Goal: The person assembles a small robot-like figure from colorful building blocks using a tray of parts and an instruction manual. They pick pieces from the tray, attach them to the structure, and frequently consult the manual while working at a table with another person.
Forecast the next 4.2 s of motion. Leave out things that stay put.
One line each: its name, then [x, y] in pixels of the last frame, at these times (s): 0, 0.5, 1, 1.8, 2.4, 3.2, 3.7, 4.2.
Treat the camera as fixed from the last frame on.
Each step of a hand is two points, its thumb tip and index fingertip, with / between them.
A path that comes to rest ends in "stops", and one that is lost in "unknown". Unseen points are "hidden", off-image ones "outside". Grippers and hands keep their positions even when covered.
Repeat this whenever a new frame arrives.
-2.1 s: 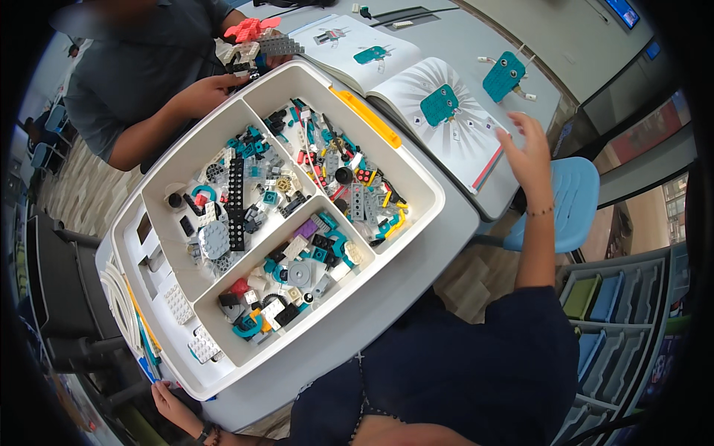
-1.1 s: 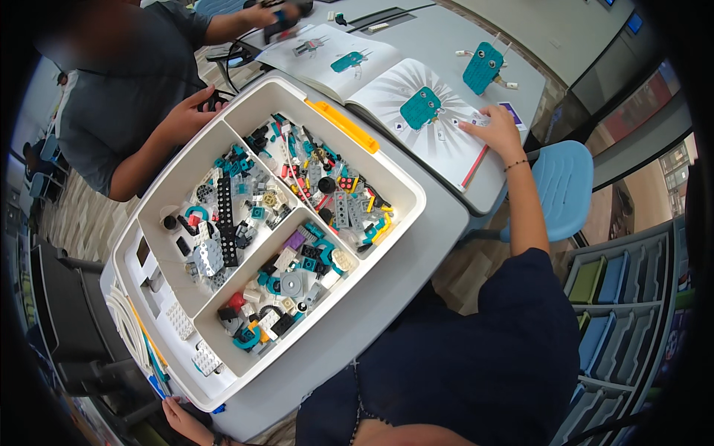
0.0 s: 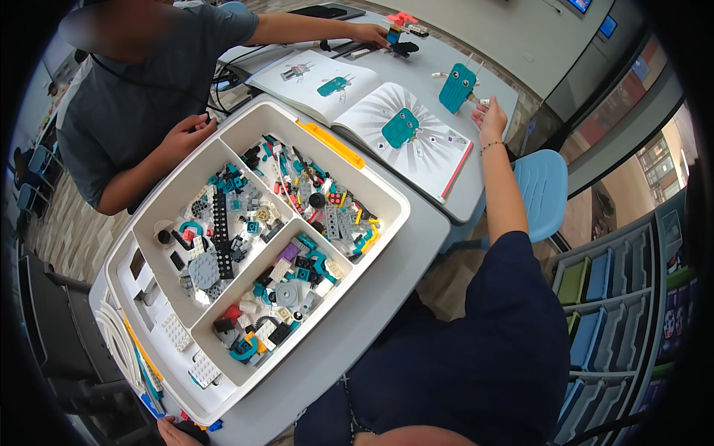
teal toy-brick robot figure with eyes and antennae: [457, 87] [458, 87] [456, 86] [453, 84] [448, 83] [404, 71] [272, 59] [48, 281]
left hand: [168, 413]/[176, 417] [167, 416]/[177, 415] [165, 416]/[175, 415] [165, 422]/[175, 424] [166, 423]/[174, 424] outside [207, 380]/[88, 280] [64, 364]/[64, 305]
right hand: [490, 96]/[482, 102] [477, 97]/[479, 103] [472, 109]/[476, 105] [476, 100]/[478, 100] [447, 95]/[450, 94] unknown

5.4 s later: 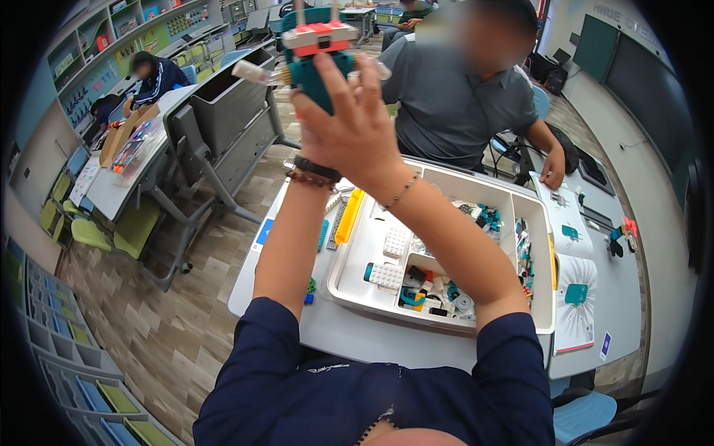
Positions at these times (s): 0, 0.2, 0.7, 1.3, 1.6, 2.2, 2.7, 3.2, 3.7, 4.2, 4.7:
teal toy-brick robot figure with eyes and antennae: [320, 61] [279, 62] [291, 49] [393, 54] [452, 67] [397, 70] [309, 150] [594, 209] [642, 316] [635, 287] [573, 232]
left hand: [299, 78]/[337, 63] [273, 80]/[304, 64] [291, 74]/[320, 59] [369, 67]/[403, 61] [432, 75]/[459, 70] [347, 82]/[384, 70] [287, 263]/[276, 168] [555, 288]/[580, 220] [450, 348]/[441, 226] [469, 284]/[497, 221] [495, 305]/[513, 245]
right hand: [315, 112]/[299, 95] [279, 115]/[258, 97] [291, 98]/[271, 83] [379, 86]/[416, 70] [446, 87]/[481, 72] [406, 120]/[430, 80] [339, 233]/[364, 137] [592, 241]/[588, 210] [637, 337]/[642, 318] [615, 279]/[664, 302] [533, 266]/[615, 235]

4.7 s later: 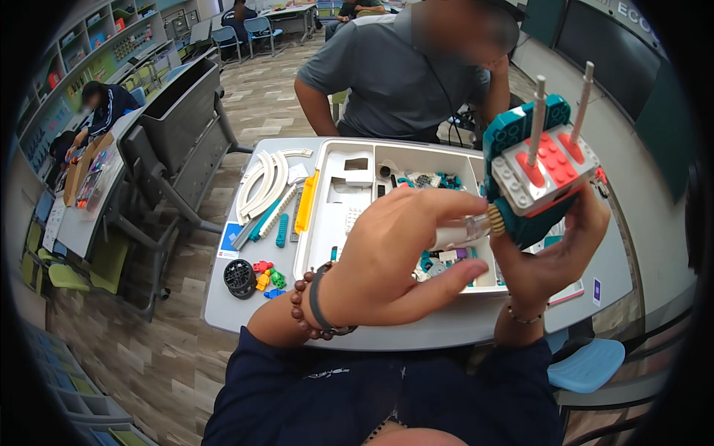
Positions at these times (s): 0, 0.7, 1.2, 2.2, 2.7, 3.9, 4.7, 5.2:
teal toy-brick robot figure with eyes and antennae: [535, 178] [495, 134] [503, 159] [469, 167] [467, 165] [444, 164] [412, 163] [325, 95]
left hand: [466, 265]/[470, 198] [416, 215]/[442, 183] [410, 201]/[430, 193] [448, 244]/[433, 195] [441, 217]/[424, 187] [413, 221]/[385, 171] [341, 169]/[352, 143] [233, 111]/[262, 85]
right hand: [501, 221]/[581, 172] [461, 172]/[550, 137] [443, 199]/[564, 161] [436, 222]/[506, 150] [425, 212]/[510, 153] [463, 237]/[542, 170] [461, 223]/[486, 186] [355, 187]/[383, 137]

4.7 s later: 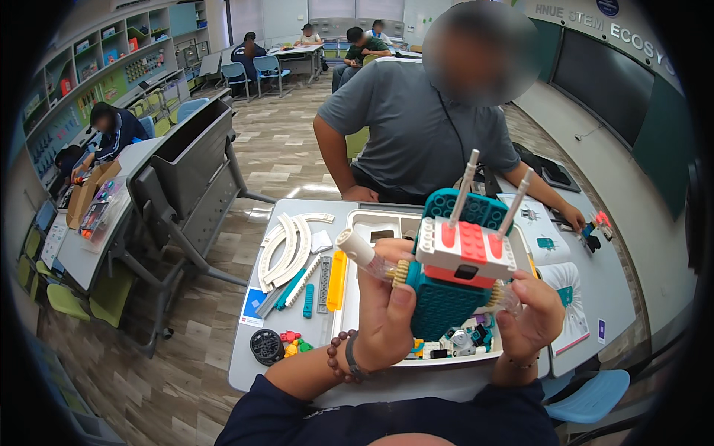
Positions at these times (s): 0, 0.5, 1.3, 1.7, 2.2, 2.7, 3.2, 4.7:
teal toy-brick robot figure with eyes and antennae: [460, 271] [392, 216] [350, 186] [358, 179] [334, 97] [368, 53] [383, 22] hidden
left hand: [404, 287]/[407, 254] [310, 246]/[322, 195] [265, 216]/[304, 195] [300, 228]/[309, 193] [300, 155]/[308, 125] outside outside outside
right hand: [494, 313]/[518, 284] [408, 294]/[438, 252] [354, 266]/[381, 233] [362, 263]/[391, 236] [351, 198]/[378, 170] [368, 84]/[387, 34] [457, 119]/[474, 82] [340, 222]/[336, 163]

